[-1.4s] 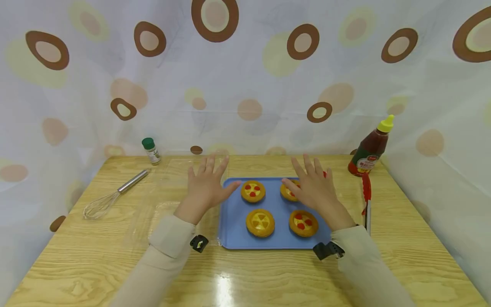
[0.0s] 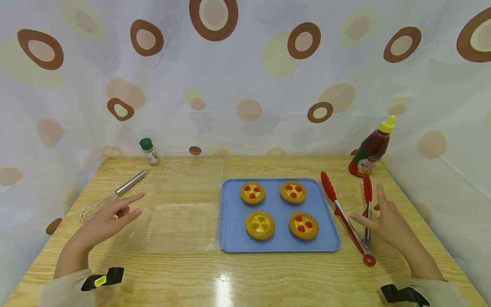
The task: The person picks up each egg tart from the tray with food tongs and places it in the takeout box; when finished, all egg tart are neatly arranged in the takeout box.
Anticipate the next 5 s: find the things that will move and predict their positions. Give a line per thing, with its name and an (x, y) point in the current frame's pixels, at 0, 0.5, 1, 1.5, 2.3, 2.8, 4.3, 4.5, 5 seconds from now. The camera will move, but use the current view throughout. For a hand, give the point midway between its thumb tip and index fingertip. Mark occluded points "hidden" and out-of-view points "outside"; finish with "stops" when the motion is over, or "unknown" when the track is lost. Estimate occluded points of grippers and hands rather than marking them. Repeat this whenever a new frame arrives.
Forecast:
red-tipped metal tongs: (354, 214) (354, 214) (354, 214) (355, 212) (354, 198) (330, 192) (284, 196) stops
right hand: (367, 197) (361, 203) (358, 206) (358, 208) (356, 201) (337, 192) (290, 195) stops

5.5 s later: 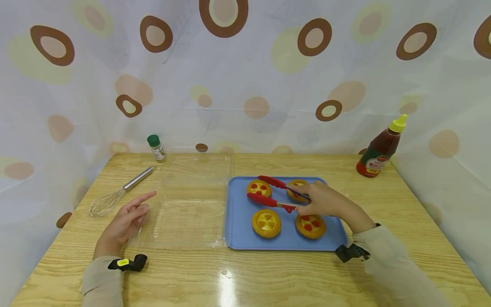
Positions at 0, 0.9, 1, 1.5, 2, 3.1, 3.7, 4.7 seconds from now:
red-tipped metal tongs: (294, 199) (294, 199) (294, 199) (295, 197) (278, 189) (212, 206) (206, 208) (206, 207)
egg tart with red fruit topping: (259, 189) (259, 191) (259, 191) (259, 187) (240, 177) (179, 203) (176, 205) (175, 206)
right hand: (297, 198) (296, 198) (296, 198) (297, 196) (283, 189) (224, 202) (215, 205) (216, 205)

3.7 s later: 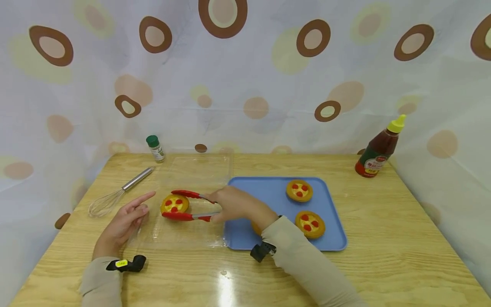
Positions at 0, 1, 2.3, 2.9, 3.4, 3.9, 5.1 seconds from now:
red-tipped metal tongs: (205, 208) (205, 208) (248, 208) (295, 206) (320, 202) (332, 200) (333, 201)
right hand: (214, 206) (215, 205) (259, 207) (303, 203) (326, 200) (337, 200) (340, 200)

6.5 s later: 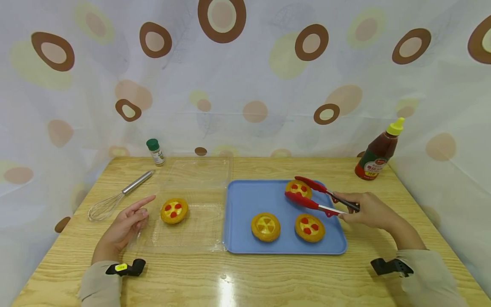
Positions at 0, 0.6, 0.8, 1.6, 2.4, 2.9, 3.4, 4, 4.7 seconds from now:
red-tipped metal tongs: (331, 203) (321, 201) (317, 200) (283, 201) (241, 210) (231, 210) (230, 208) (231, 205) (232, 205)
egg tart with red fruit topping: (298, 192) (287, 189) (282, 188) (246, 192) (207, 209) (200, 209) stops
right hand: (337, 203) (328, 201) (324, 200) (293, 201) (253, 209) (243, 208) (240, 205) stops

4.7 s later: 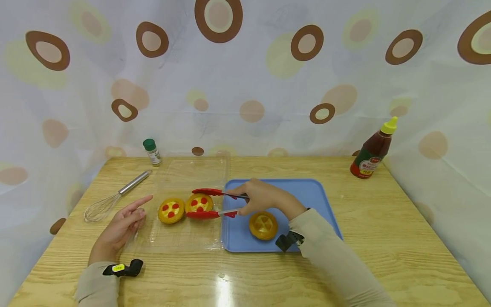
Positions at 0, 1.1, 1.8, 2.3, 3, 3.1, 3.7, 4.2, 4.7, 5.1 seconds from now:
red-tipped metal tongs: (229, 204) (229, 209) (244, 211) (269, 214) (298, 224) (300, 224) (302, 225) (300, 227) (300, 227) (299, 221)
right hand: (237, 202) (240, 205) (256, 209) (279, 212) (306, 220) stops

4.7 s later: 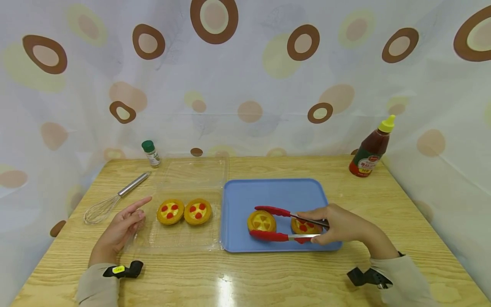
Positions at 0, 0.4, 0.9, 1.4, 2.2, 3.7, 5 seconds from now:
red-tipped metal tongs: (299, 227) (298, 221) (286, 216) (255, 214) (217, 219) (198, 223) (202, 223)
egg tart with yellow fruit topping: (262, 223) (259, 217) (245, 213) (212, 216) (180, 226) (166, 230) (165, 232)
right hand: (307, 224) (307, 221) (294, 214) (264, 212) (229, 215) (210, 219) (214, 218)

